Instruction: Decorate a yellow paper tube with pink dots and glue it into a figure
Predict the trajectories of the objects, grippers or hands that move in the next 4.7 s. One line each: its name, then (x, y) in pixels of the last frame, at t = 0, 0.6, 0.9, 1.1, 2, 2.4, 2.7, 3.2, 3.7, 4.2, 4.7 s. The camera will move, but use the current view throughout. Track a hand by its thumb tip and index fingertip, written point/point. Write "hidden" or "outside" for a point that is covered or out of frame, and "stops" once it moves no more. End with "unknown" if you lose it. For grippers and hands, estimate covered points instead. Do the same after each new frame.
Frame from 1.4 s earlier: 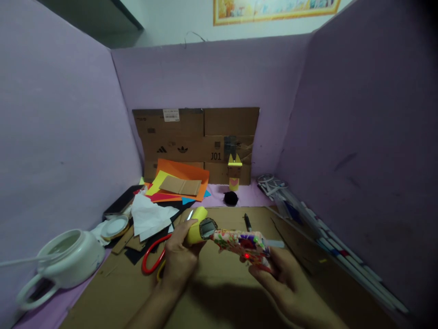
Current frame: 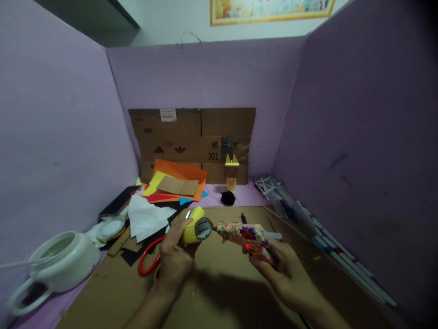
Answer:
yellow paper tube with pink dots: (197, 231) (197, 231) (198, 230) (198, 231) (198, 231) (196, 231) (206, 237) (209, 242) stops
floral hot glue gun: (244, 235) (243, 236) (241, 243) (240, 245) (240, 245) (254, 224) (256, 223) (254, 232) (253, 237) stops
left hand: (199, 235)/(194, 223) (199, 235)/(194, 222) (199, 235)/(195, 223) (198, 235)/(196, 223) (199, 236)/(196, 223) (204, 241)/(198, 227) (213, 250)/(210, 233) (210, 246)/(207, 231) (206, 245)/(207, 232) stops
right hand: (251, 255)/(244, 252) (250, 257)/(245, 247) (249, 265)/(243, 252) (248, 265)/(241, 251) (248, 266)/(241, 250) (253, 248)/(249, 244) (256, 248)/(248, 236) (259, 251)/(248, 245) (256, 253)/(247, 254) (256, 255)/(249, 260) (255, 256)/(248, 258)

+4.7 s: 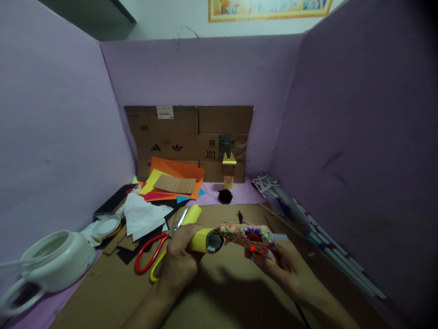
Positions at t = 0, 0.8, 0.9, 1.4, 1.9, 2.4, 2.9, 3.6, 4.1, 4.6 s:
floral hot glue gun: (249, 236) (248, 237) (248, 238) (249, 242) (247, 246) (247, 250) (248, 244) (252, 233) (246, 236) (247, 238)
right hand: (251, 253)/(244, 255) (252, 253)/(246, 259) (252, 254)/(248, 259) (252, 257)/(250, 260) (253, 263)/(247, 262) (254, 267)/(244, 258) (254, 260)/(256, 270) (256, 250)/(257, 262) (252, 255)/(241, 252) (252, 256)/(243, 258)

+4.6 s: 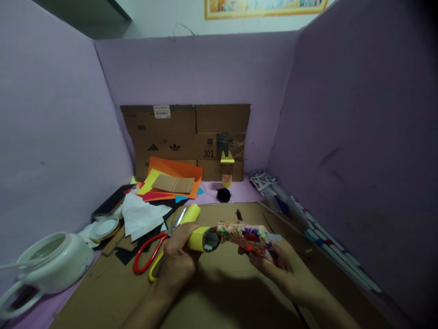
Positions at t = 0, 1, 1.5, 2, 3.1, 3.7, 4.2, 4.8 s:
yellow paper tube with pink dots: (203, 239) (202, 238) (202, 238) (204, 240) (198, 233) (198, 233) (199, 232) (193, 240)
floral hot glue gun: (245, 236) (247, 236) (247, 236) (246, 238) (249, 237) (247, 239) (242, 244) (256, 212)
right hand: (249, 254)/(241, 256) (248, 253)/(253, 264) (248, 252)/(253, 265) (245, 255)/(251, 266) (251, 254)/(252, 263) (246, 255)/(251, 265) (247, 261)/(248, 269) (256, 220)/(261, 217)

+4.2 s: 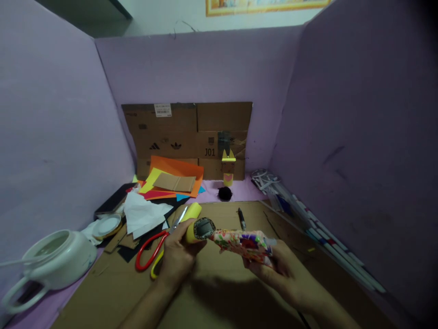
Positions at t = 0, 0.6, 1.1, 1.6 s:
yellow paper tube with pink dots: (200, 230) (194, 238) (197, 240) (200, 245)
floral hot glue gun: (243, 243) (258, 211) (252, 206) (248, 205)
left hand: (204, 237)/(201, 223) (205, 235)/(201, 224) (206, 239)/(204, 226) (211, 244)/(209, 229)
right hand: (248, 260)/(250, 268) (258, 219)/(262, 216) (248, 205)/(246, 204) (245, 207)/(245, 203)

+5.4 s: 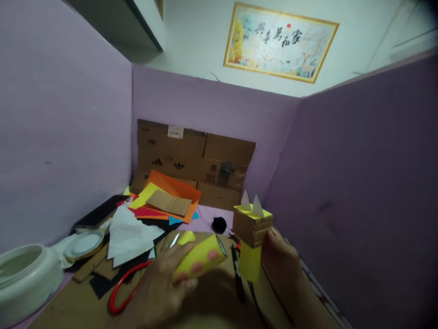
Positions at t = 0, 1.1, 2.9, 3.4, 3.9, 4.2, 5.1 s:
yellow paper tube with pink dots: (200, 259) (197, 285) (198, 268) (200, 269) (200, 269) (201, 274) (200, 277)
yellow cardboard figure with pointed ears: (251, 233) (269, 279) hidden (251, 271) (251, 270) (246, 280) (238, 283)
left hand: (189, 281)/(196, 244) (185, 286)/(195, 267) (189, 289)/(184, 256) (189, 291)/(185, 258) (189, 291)/(185, 258) (193, 290)/(188, 261) (196, 289)/(187, 263)
right hand: (265, 230)/(250, 218) (290, 267)/(256, 245) unknown

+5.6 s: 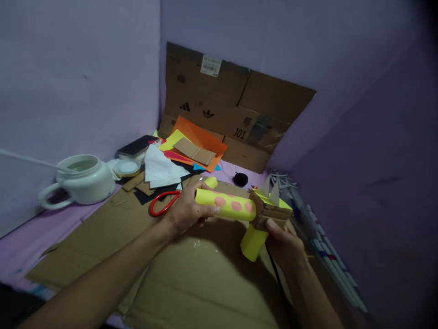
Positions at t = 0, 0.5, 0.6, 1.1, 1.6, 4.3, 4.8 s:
yellow cardboard figure with pointed ears: (266, 218) (267, 220) (267, 219) (268, 219) (280, 218) (267, 222) (265, 222)
right hand: (268, 218)/(261, 196) (269, 220)/(260, 196) (269, 221)/(260, 196) (270, 221)/(260, 197) (279, 230)/(271, 200) (253, 239)/(260, 202) (251, 236)/(254, 207)

